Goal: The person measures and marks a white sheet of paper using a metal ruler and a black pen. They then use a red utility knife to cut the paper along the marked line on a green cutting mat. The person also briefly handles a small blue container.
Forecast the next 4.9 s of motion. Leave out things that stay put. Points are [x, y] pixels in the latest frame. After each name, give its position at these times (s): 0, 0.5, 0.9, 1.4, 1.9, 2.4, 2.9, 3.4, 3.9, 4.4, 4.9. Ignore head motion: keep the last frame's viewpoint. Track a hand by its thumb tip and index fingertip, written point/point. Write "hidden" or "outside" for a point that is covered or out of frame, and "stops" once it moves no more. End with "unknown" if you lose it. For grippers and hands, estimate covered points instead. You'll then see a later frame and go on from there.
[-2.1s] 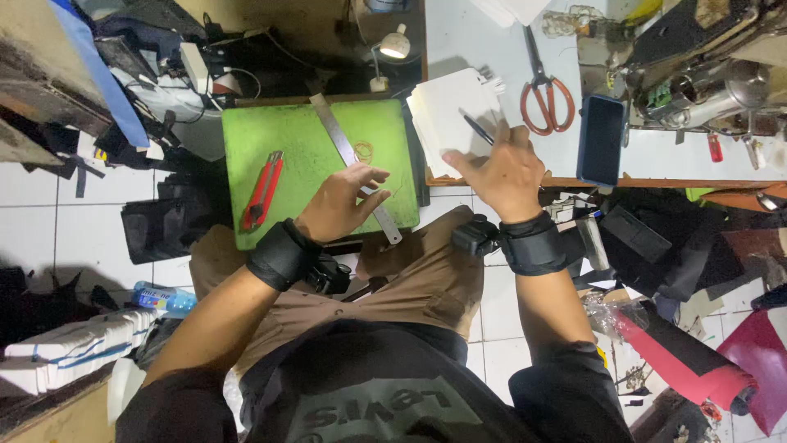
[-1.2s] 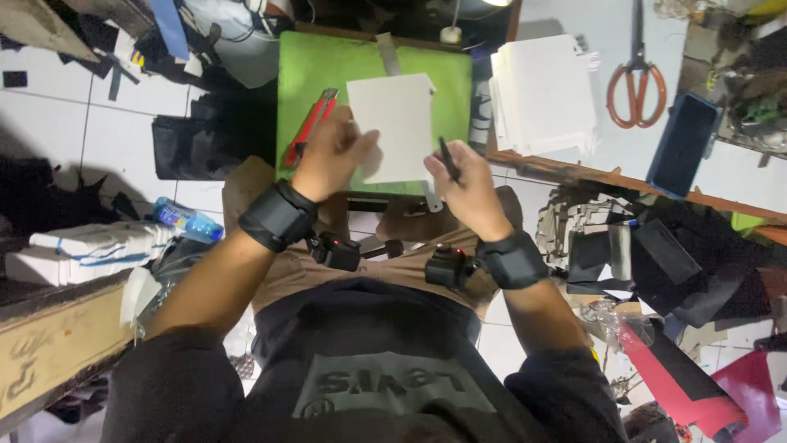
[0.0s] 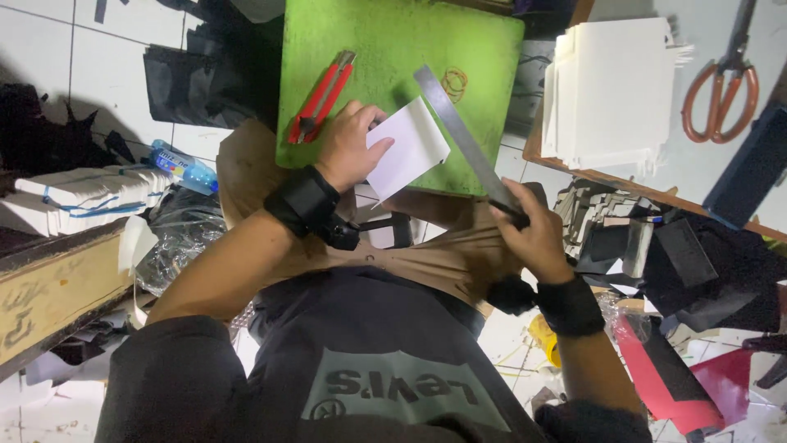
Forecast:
white paper sheet: [405, 149] [403, 152] [402, 150] [400, 152] [406, 133] [407, 140] [401, 141] [397, 145] [401, 144] [402, 142] [392, 145]
metal ruler: [467, 145] [446, 171] [444, 160] [466, 159] [491, 152] [493, 159] [489, 161] [487, 163] [492, 164] [486, 163] [460, 165]
black pen: [508, 212] [495, 239] [497, 228] [513, 230] [524, 227] [524, 231] [522, 232] [522, 234] [523, 236] [520, 237] [500, 235]
left hand: [392, 141]/[381, 122] [378, 137]/[369, 118] [381, 144]/[373, 121] [384, 172]/[366, 139] [375, 126]/[361, 89] [373, 130]/[355, 90] [368, 133]/[347, 97] [362, 135]/[352, 106] [365, 136]/[345, 119] [376, 141]/[358, 132] [370, 147]/[347, 138]
right hand: [492, 211]/[506, 179] [489, 243]/[487, 207] [496, 234]/[491, 197] [513, 237]/[508, 197] [509, 223]/[521, 195] [509, 227]/[521, 198] [506, 229]/[519, 199] [506, 229]/[519, 199] [508, 232]/[521, 201] [504, 232]/[516, 202] [489, 235]/[496, 202]

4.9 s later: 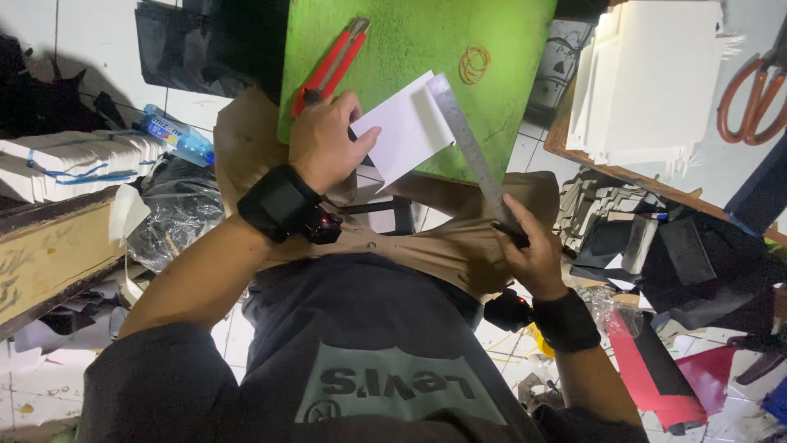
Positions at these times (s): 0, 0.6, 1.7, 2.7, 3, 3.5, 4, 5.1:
white paper sheet: [402, 129] [403, 126] [404, 115] [403, 115] [403, 115] [421, 116] [438, 149] [418, 165]
metal ruler: [476, 158] [448, 161] [446, 164] [446, 165] [444, 164] [445, 165] [480, 179] [511, 195]
black pen: [509, 231] [485, 230] [484, 230] [483, 229] [482, 230] [484, 228] [511, 259] [537, 284]
left hand: [379, 130]/[354, 119] [394, 153]/[407, 122] [394, 153]/[401, 115] [392, 153]/[401, 115] [392, 153]/[401, 115] [398, 156]/[409, 114] [404, 165]/[421, 119] [415, 195]/[404, 187]
right hand: [497, 230]/[508, 197] [483, 234]/[480, 197] [487, 237]/[480, 197] [484, 234]/[478, 197] [485, 235]/[479, 199] [489, 237]/[487, 193] [506, 260]/[525, 232] [523, 274]/[545, 257]

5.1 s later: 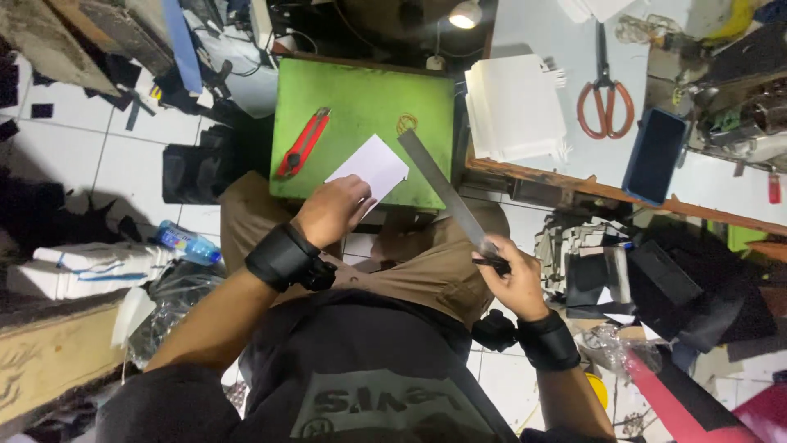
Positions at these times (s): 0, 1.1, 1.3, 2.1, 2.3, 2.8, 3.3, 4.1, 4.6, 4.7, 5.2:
white paper sheet: [368, 174] [423, 189] [423, 189] [423, 189] [423, 189] hidden hidden hidden hidden hidden hidden
metal ruler: [448, 193] [565, 134] [644, 92] outside outside outside outside outside outside outside outside
black pen: [489, 262] [569, 237] [635, 214] outside outside outside outside outside outside outside outside
left hand: [374, 203]/[364, 199] [424, 190]/[426, 182] [415, 174]/[419, 165] [735, 262]/[727, 254] outside outside outside outside outside outside outside
right hand: [477, 257]/[488, 237] [562, 241]/[584, 213] [626, 216]/[654, 187] outside outside outside outside outside outside outside outside

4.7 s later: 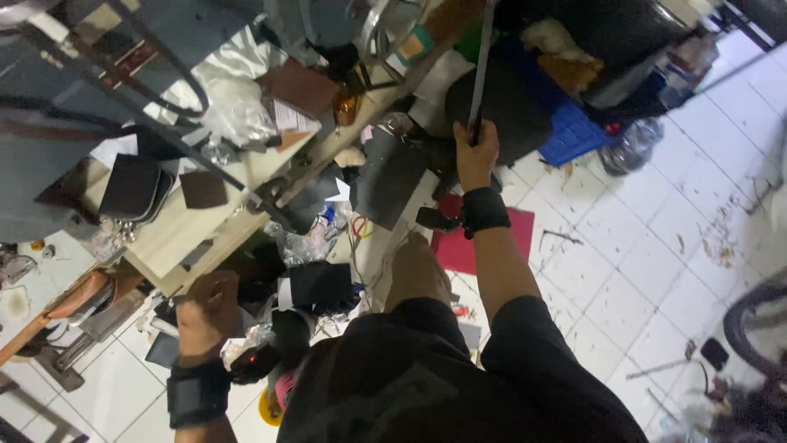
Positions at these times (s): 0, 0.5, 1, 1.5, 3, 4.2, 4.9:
metal ruler: [484, 64] outside outside [412, 1] outside [350, 37] [292, 110]
black pen: [475, 130] [441, 47] [421, 45] [430, 35] [500, 20] [425, 55] [371, 106]
teal card holder: [412, 44] [412, 44] [412, 44] [417, 41] [470, 25] [405, 74] [346, 150]
left hand: [232, 283]/[230, 276] [299, 220]/[293, 220] [318, 207]/[312, 204] [329, 204]/[321, 202] [360, 140]/[358, 137] [337, 199]/[335, 199] [303, 251]/[299, 250]
right hand: [459, 124]/[469, 125] [428, 56]/[441, 49] [414, 56]/[426, 39] [421, 51]/[435, 33] [477, 40]/[487, 30] [419, 82]/[417, 55] [364, 141]/[366, 119]

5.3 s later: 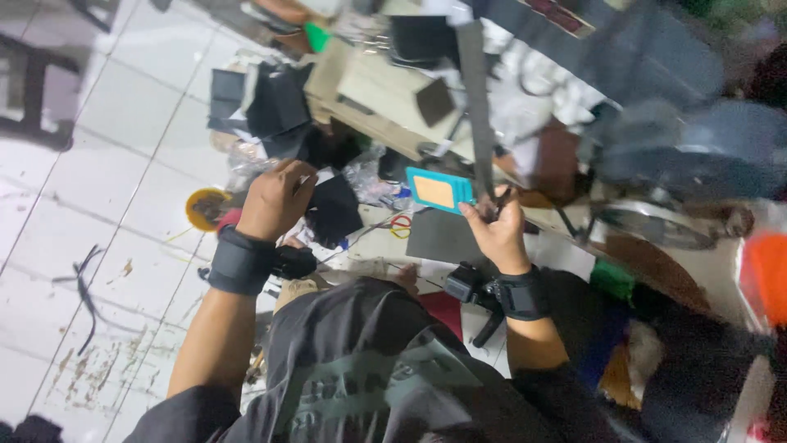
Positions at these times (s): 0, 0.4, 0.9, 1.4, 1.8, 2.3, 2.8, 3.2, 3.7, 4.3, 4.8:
metal ruler: [477, 111] [361, 48] [246, 22] outside outside outside outside outside outside outside outside
black pen: [502, 202] [395, 142] [300, 101] [221, 44] outside outside outside outside outside outside outside
teal card holder: [440, 192] [331, 141] [247, 114] [166, 66] outside outside outside outside outside outside outside
left hand: [312, 178]/[312, 174] [174, 137]/[174, 131] [111, 119]/[105, 113] [49, 64]/[44, 61] outside outside outside outside outside outside outside
right hand: [463, 206]/[488, 204] [355, 154]/[380, 142] [268, 122]/[287, 107] [190, 70]/[212, 59] outside outside outside outside outside outside outside

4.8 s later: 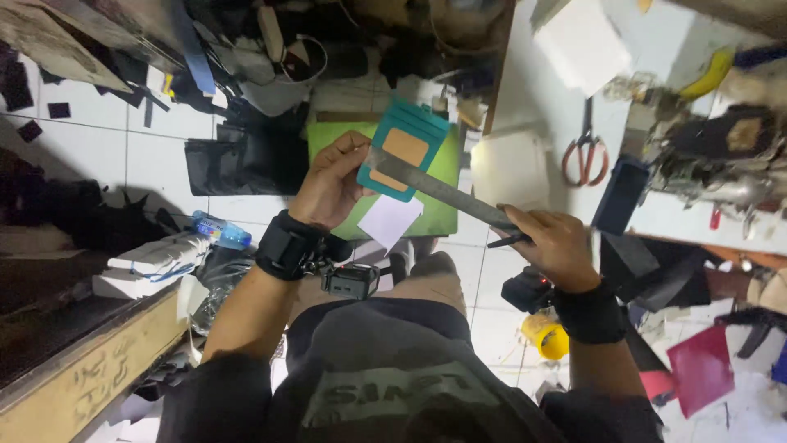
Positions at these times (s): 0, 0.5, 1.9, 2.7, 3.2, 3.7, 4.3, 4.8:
white paper sheet: [390, 218] [390, 218] [390, 218] [393, 213] [401, 225] [408, 244] [401, 243] [388, 207]
metal ruler: [443, 193] [431, 245] [537, 260] [609, 204] [458, 254] [433, 259] [424, 258] [416, 238]
black pen: [507, 241] [477, 289] [541, 282] [606, 224] [500, 303] [474, 301] [467, 295] [457, 262]
teal card holder: [403, 150] [402, 205] [506, 234] [580, 178] stops
left hand: [362, 149]/[372, 153] [367, 218]/[377, 217] [457, 267]/[463, 243] [386, 231]/[364, 204] [380, 217]/[377, 217] [378, 239]/[382, 245] [370, 241]/[375, 243] [365, 209]/[370, 206]
right hand: [508, 240]/[503, 205] [475, 284]/[476, 265] [514, 272]/[514, 285] [584, 213]/[587, 214] [488, 300]/[494, 278] [469, 297]/[470, 274] [463, 291]/[461, 270] [458, 266]/[451, 245]

